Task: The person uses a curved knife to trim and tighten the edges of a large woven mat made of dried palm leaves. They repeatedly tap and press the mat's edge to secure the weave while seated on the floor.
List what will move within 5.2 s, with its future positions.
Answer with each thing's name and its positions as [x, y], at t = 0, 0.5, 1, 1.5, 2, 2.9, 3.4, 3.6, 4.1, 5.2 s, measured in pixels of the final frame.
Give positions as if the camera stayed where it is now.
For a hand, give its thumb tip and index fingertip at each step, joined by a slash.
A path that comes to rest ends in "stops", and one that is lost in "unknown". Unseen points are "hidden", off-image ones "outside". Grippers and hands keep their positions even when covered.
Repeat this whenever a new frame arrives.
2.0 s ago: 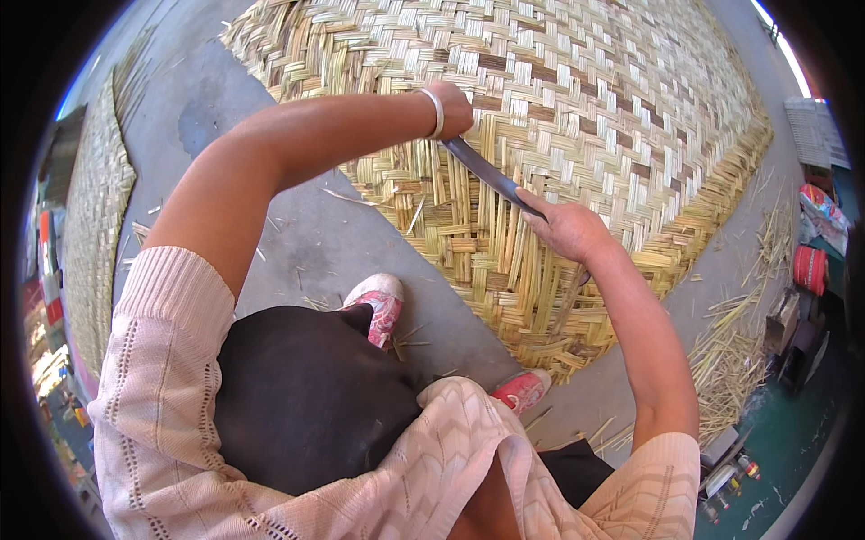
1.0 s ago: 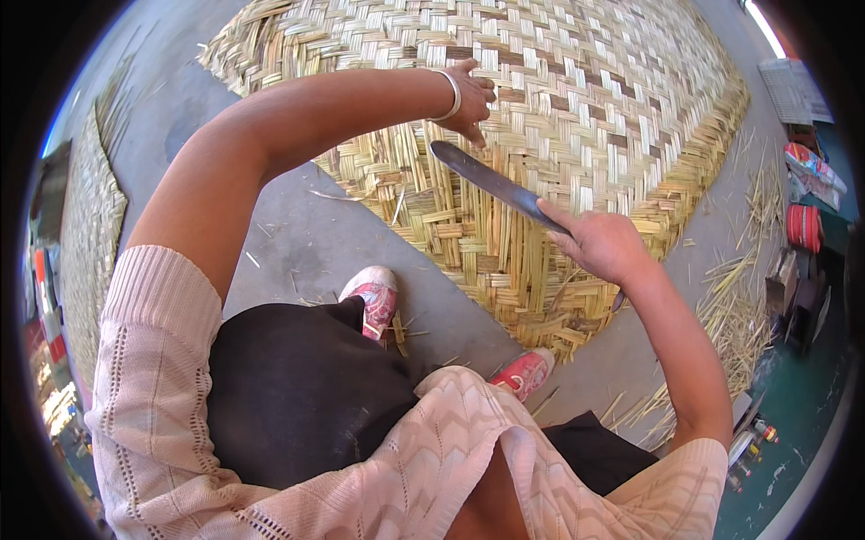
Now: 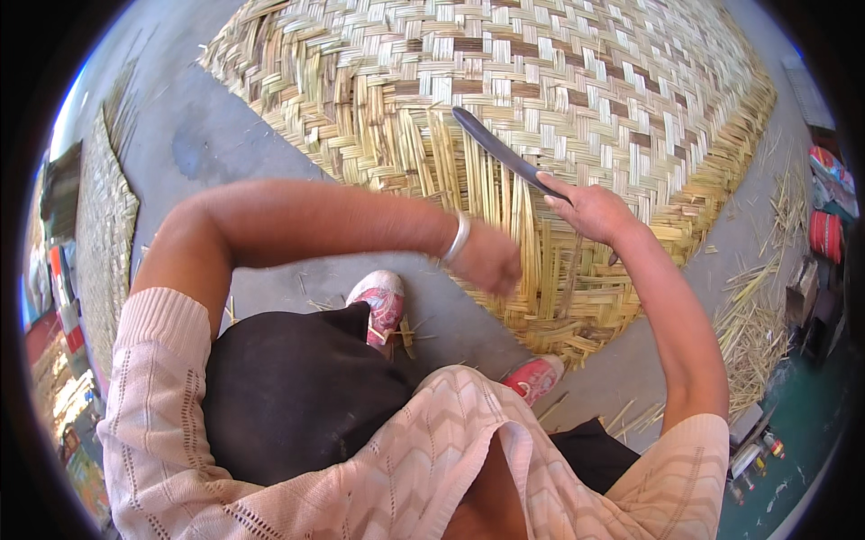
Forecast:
curved dark metal knife: [537, 178] [544, 201] [515, 233] [496, 224] [496, 215] [468, 212] [469, 210] [470, 210] [542, 259] [524, 251]
left hand: [499, 292]/[490, 285] [424, 131]/[406, 119] [449, 176]/[436, 164] [456, 161]/[442, 160] [439, 152]/[438, 163] [443, 166]/[430, 174] [448, 165]/[424, 180] [446, 164]/[416, 170] [462, 156]/[463, 144] [461, 174]/[451, 180]
right hand: [551, 203]/[542, 179] [563, 244]/[555, 203] [526, 272]/[524, 238] [507, 251]/[503, 230] [501, 240]/[499, 214] [467, 234]/[469, 200] [472, 233]/[471, 201] [474, 236]/[473, 204] [554, 305]/[555, 264] [529, 285]/[524, 248]

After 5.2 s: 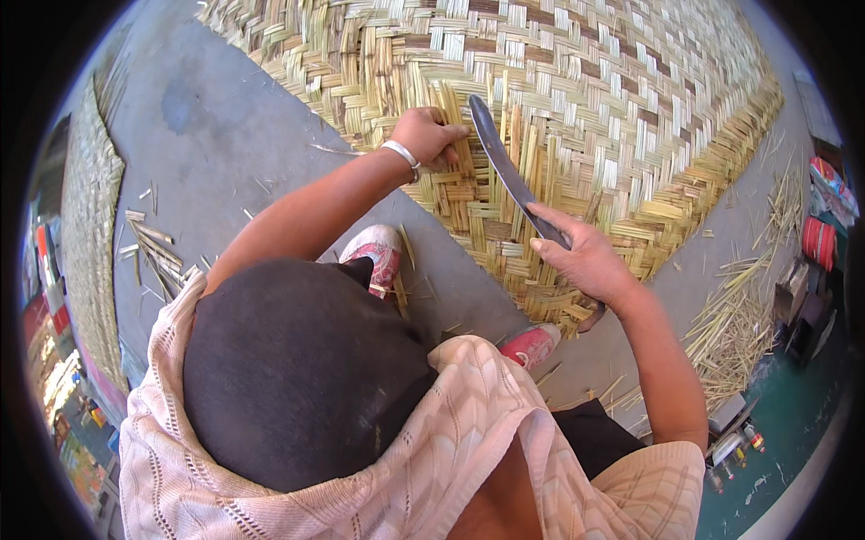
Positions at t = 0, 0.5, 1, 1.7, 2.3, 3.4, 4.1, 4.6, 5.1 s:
curved dark metal knife: [531, 211] [518, 194] [491, 184] [491, 182] [574, 265] [633, 179] [555, 216] [545, 170] [535, 167]
left hand: [468, 131]/[456, 138] [456, 114]/[456, 129] [463, 116]/[454, 132] [470, 130]/[445, 143] [470, 132]/[442, 132] [495, 160]/[488, 156] [507, 98]/[492, 65] [471, 98]/[462, 86] [466, 243]/[472, 236]
right hand: [536, 246]/[531, 209] [533, 227]/[531, 204] [494, 207]/[491, 177] [494, 209]/[490, 172] [596, 308]/[588, 258] [636, 209]/[623, 156] [582, 255]/[576, 214] [561, 199]/[554, 172] [549, 193]/[542, 165]

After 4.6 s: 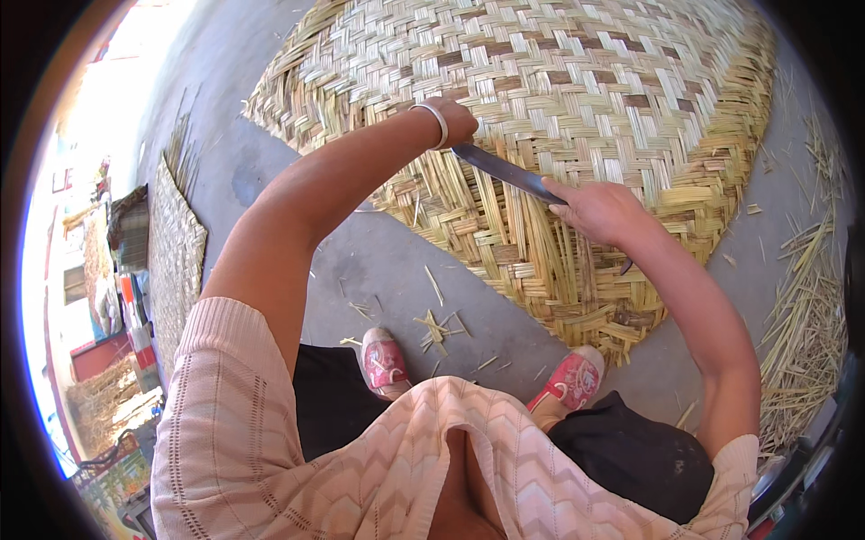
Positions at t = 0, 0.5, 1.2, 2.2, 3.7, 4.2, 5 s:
curved dark metal knife: [541, 188] [535, 189] [527, 252] [509, 216] [536, 271] [532, 277] [525, 231]
left hand: [466, 143]/[458, 135] [482, 274]/[491, 267] [474, 186]/[475, 190] [479, 179]/[473, 189] [508, 184]/[501, 185] [501, 190]/[492, 188] [492, 176]/[497, 190]
right hand: [562, 212]/[553, 188] [552, 209]/[544, 186] [541, 279]/[530, 255] [516, 240]/[517, 222] [553, 311]/[538, 272] [546, 310]/[533, 274] [527, 251]/[528, 227]

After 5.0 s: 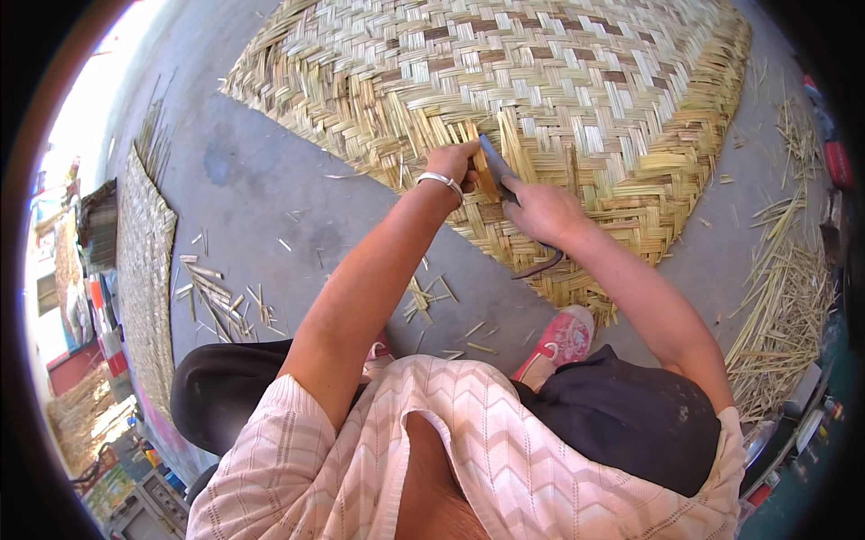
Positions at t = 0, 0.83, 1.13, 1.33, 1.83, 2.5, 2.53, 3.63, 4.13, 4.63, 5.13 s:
curved dark metal knife: [510, 192] [523, 196] [564, 227] [574, 205] [555, 235] [545, 214] [543, 216] [528, 207] [520, 198] [570, 228] [584, 217]
left hand: [475, 141]/[480, 154] [485, 163]/[461, 168] [481, 153]/[461, 158] [492, 150]/[481, 143] [495, 169]/[500, 172] [486, 158]/[486, 170] [485, 156]/[486, 169] [486, 156]/[488, 170] [492, 157]/[487, 168] [498, 179]/[474, 181] [517, 173]/[515, 173]
right hand: [513, 210]/[512, 189] [535, 226]/[530, 205] [581, 263]/[570, 229] [593, 247]/[577, 212] [574, 263]/[556, 232] [550, 237]/[546, 216] [550, 237]/[545, 215] [533, 229]/[529, 207] [525, 223]/[520, 192] [584, 263]/[572, 227] [586, 254]/[578, 209]

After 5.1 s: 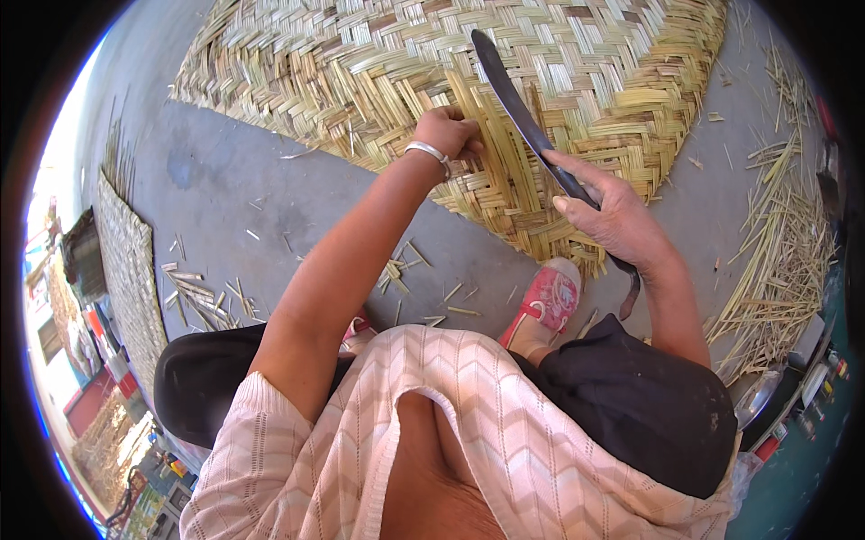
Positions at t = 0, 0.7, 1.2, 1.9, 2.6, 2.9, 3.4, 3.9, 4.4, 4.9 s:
curved dark metal knife: [553, 162] [528, 176] [509, 171] [528, 171] [569, 177] [572, 184] [579, 181] [559, 182] [554, 170] [540, 140]
left hand: [478, 123]/[477, 123] [459, 122]/[462, 134] [462, 119]/[462, 132] [473, 139]/[450, 142] [503, 159]/[499, 155] [506, 151]/[502, 152] [495, 145]/[492, 151] [462, 71]/[446, 77] [453, 82]/[448, 73] [461, 95]/[451, 89]
right hand: [558, 203]/[545, 154] [538, 202]/[529, 176] [517, 197]/[514, 172] [542, 206]/[534, 181] [567, 211]/[560, 169] [572, 215]/[565, 175] [584, 218]/[578, 161] [595, 222]/[571, 180] [589, 205]/[568, 166] [562, 166]/[549, 138]

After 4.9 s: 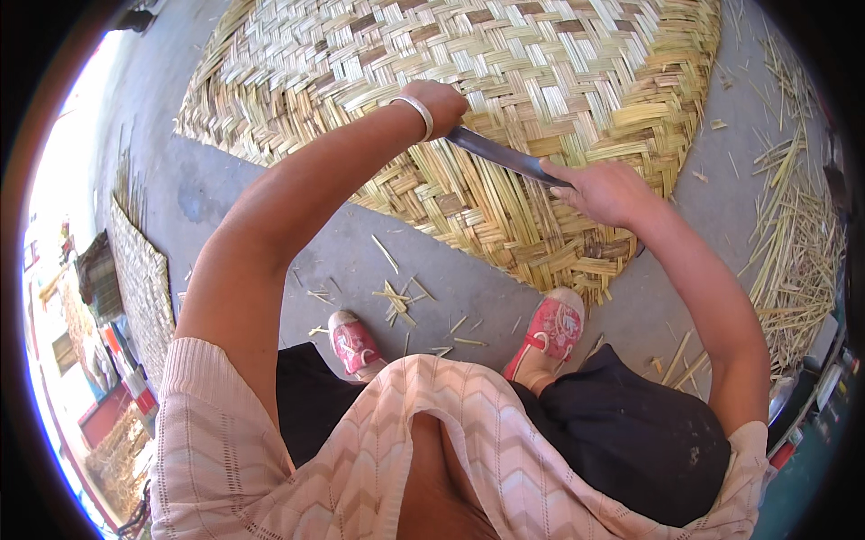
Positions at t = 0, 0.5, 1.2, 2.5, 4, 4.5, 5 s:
curved dark metal knife: [538, 169] [561, 181] [542, 235] [519, 204] [581, 246] [576, 246] [553, 237]
left hand: [457, 125]/[447, 120] [475, 198]/[472, 188] [485, 169]/[486, 180] [482, 170]/[482, 179] [522, 182]/[514, 190] [506, 186]/[506, 199] [505, 182]/[511, 196]
right hand: [561, 195]/[547, 165] [564, 204]/[554, 166] [556, 262]/[539, 239] [525, 230]/[520, 201] [597, 285]/[580, 244] [590, 281]/[576, 246] [561, 269]/[552, 234]

